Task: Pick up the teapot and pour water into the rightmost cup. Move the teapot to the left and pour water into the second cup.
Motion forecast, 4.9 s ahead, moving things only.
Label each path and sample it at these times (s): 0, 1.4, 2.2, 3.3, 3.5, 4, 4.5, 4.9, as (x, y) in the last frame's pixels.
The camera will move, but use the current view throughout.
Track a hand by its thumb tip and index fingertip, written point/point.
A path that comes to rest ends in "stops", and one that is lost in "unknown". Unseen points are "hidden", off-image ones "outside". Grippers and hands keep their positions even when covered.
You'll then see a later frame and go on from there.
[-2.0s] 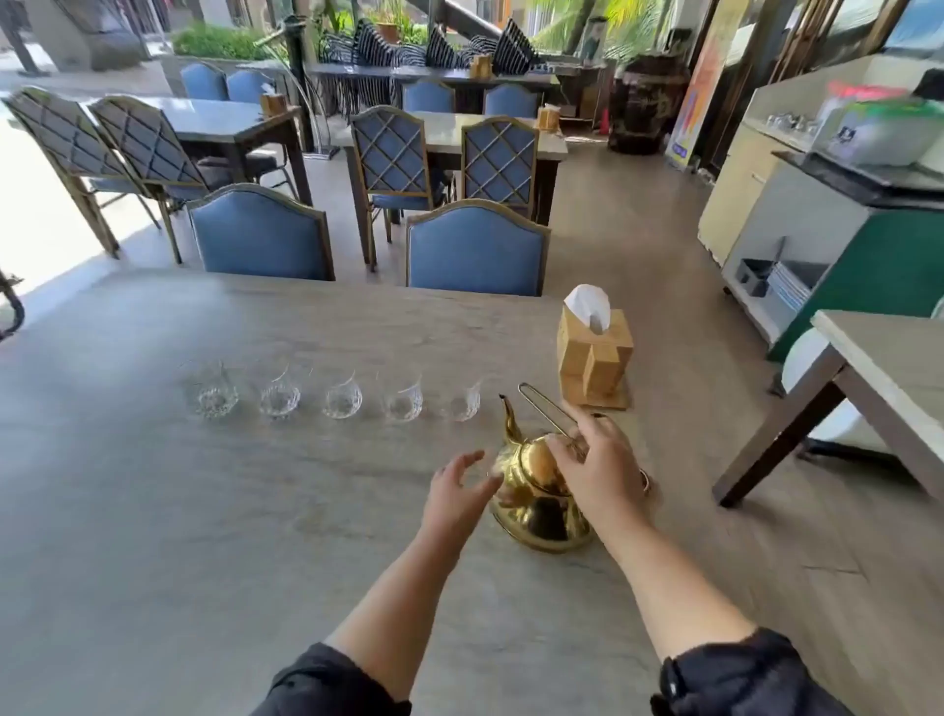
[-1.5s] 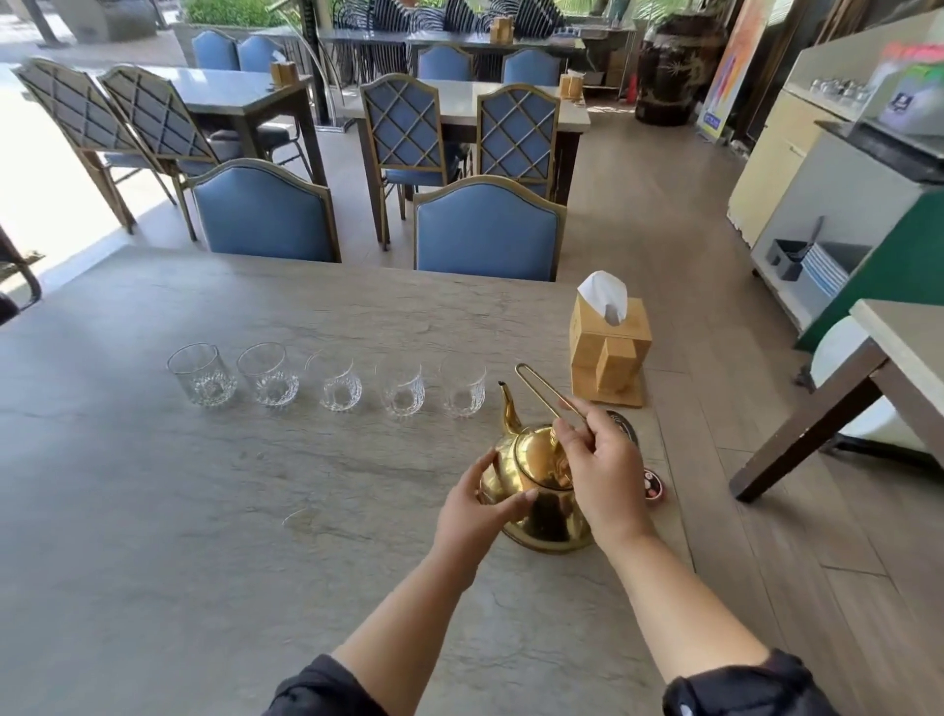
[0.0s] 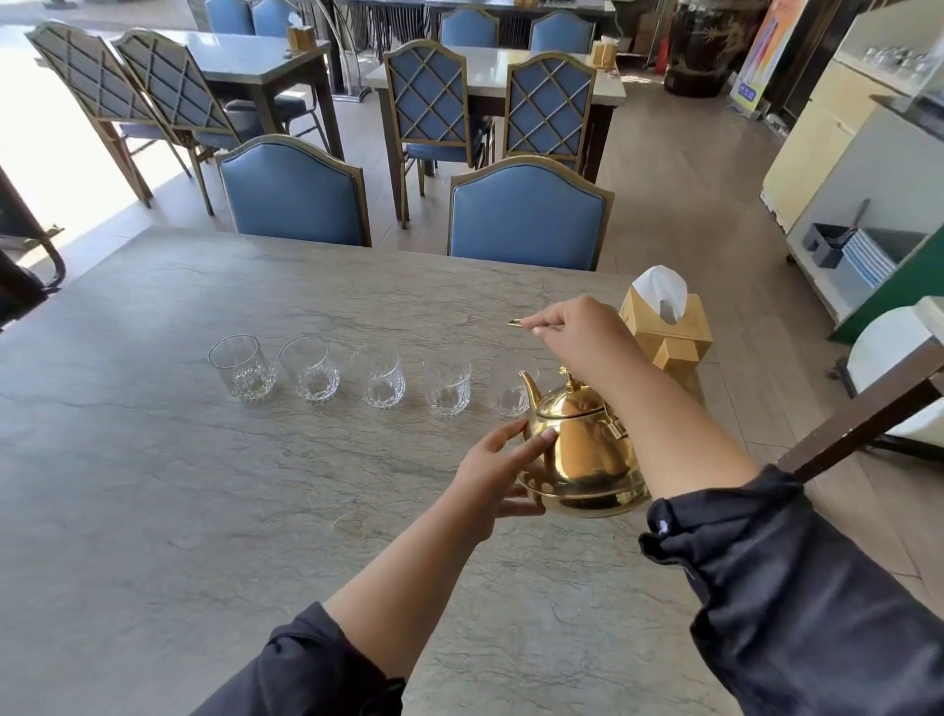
gold metal teapot: (584, 449) (587, 449) (594, 454) (493, 455) (492, 453) (489, 444) stops
left hand: (557, 437)/(531, 426) (556, 433)/(536, 426) (566, 442)/(542, 433) (464, 444)/(454, 428) (459, 440)/(451, 426) (455, 430)/(449, 424) stops
right hand: (538, 322)/(527, 314) (533, 318)/(519, 315) (537, 325)/(522, 323) (460, 326)/(452, 315) (455, 323)/(446, 310) (444, 310)/(436, 306) stops

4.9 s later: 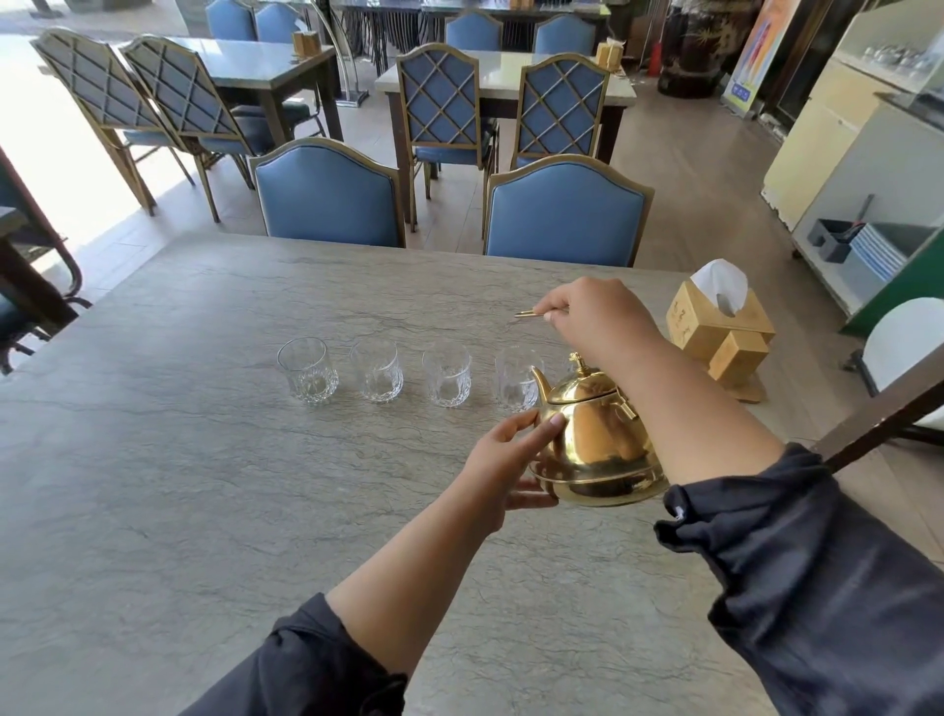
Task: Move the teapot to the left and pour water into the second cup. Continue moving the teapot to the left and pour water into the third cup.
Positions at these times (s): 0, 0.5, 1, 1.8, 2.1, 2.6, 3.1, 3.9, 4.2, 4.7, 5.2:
gold metal teapot: (596, 438) (597, 436) (597, 438) (584, 449) (571, 453) (521, 426) (506, 419) stops
left hand: (564, 421)/(548, 418) (566, 419)/(550, 416) (565, 420)/(554, 418) (558, 431)/(537, 418) (545, 439)/(521, 415) (490, 412)/(472, 400) (467, 403)/(459, 400) stops
right hand: (550, 305)/(538, 304) (548, 306)/(536, 301) (546, 307)/(534, 305) (555, 315)/(540, 312) (552, 329)/(537, 316) (480, 298)/(475, 294) (449, 294)/(444, 296) stops

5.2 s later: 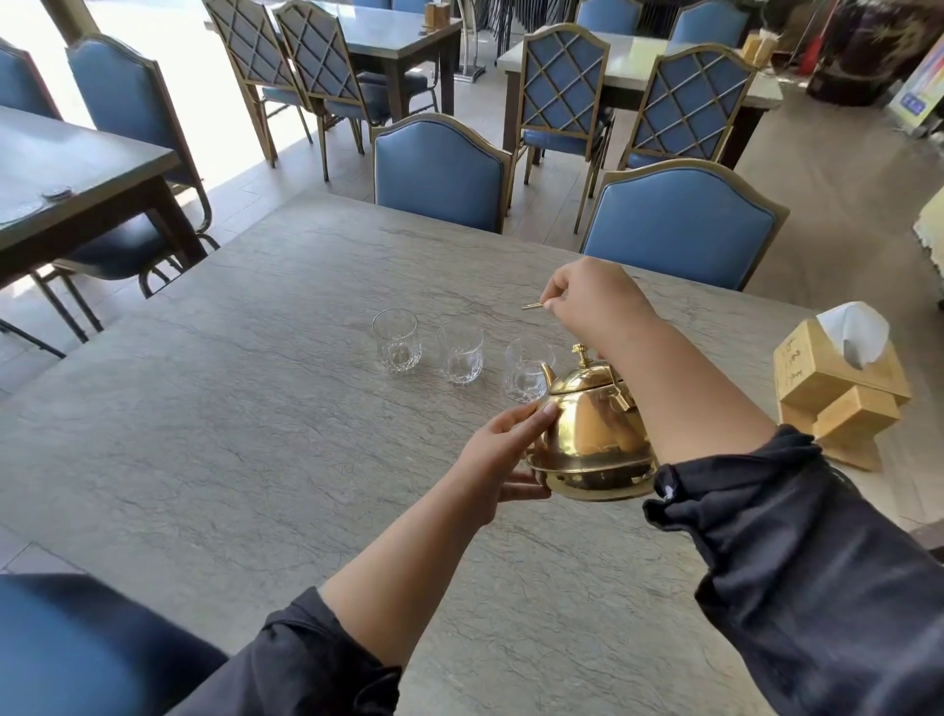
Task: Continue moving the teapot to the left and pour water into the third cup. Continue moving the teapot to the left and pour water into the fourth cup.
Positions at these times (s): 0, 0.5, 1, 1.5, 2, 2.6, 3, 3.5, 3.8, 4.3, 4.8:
gold metal teapot: (593, 431) (595, 436) (576, 453) (514, 412) (492, 393) (489, 394) (491, 395) (491, 396) (492, 394) (493, 396) (486, 413)
left hand: (556, 406)/(546, 405) (558, 411)/(541, 403) (546, 436)/(528, 411) (480, 391)/(472, 378) (456, 372)/(462, 378) (452, 375)/(460, 381) (453, 375)/(462, 382) (451, 376)/(461, 382) (453, 374)/(461, 379) (455, 375)/(461, 379) (454, 393)/(450, 378)
right hand: (551, 296)/(545, 300) (557, 299)/(552, 300) (566, 336)/(558, 331) (493, 277)/(489, 275) (456, 269)/(454, 273) (450, 273)/(448, 280) (450, 272)/(450, 279) (450, 272)/(447, 278) (451, 270)/(449, 276) (452, 269)/(450, 275) (466, 289)/(464, 293)

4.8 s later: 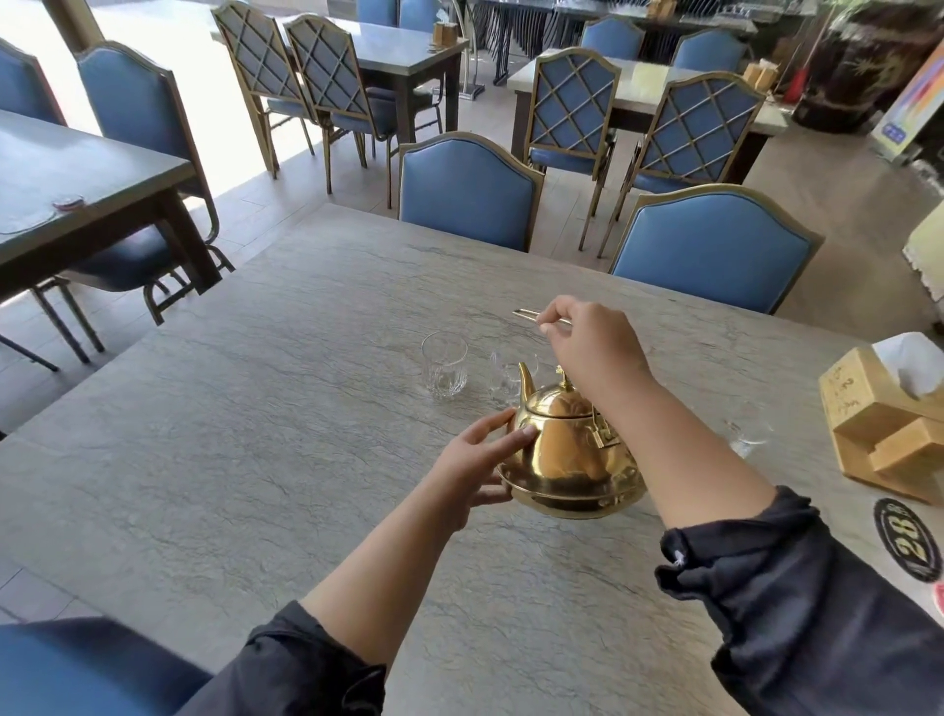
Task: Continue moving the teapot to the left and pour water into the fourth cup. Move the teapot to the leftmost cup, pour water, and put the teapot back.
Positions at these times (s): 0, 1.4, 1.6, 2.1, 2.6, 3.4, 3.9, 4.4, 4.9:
gold metal teapot: (569, 450) (505, 402) (507, 402) (504, 398) (502, 397) (504, 399) (505, 397) (503, 400) (506, 447)
left hand: (537, 428)/(520, 409) (461, 380)/(460, 385) (460, 382)/(461, 386) (457, 377)/(456, 382) (458, 376)/(457, 381) (458, 379)/(459, 384) (460, 376)/(464, 384) (459, 380)/(460, 385) (474, 432)/(454, 400)
right hand: (551, 318)/(545, 322) (454, 277)/(452, 284) (452, 280)/(453, 285) (443, 277)/(444, 282) (440, 276)/(441, 281) (442, 275)/(440, 280) (449, 274)/(439, 279) (447, 275)/(445, 278) (486, 322)/(483, 316)

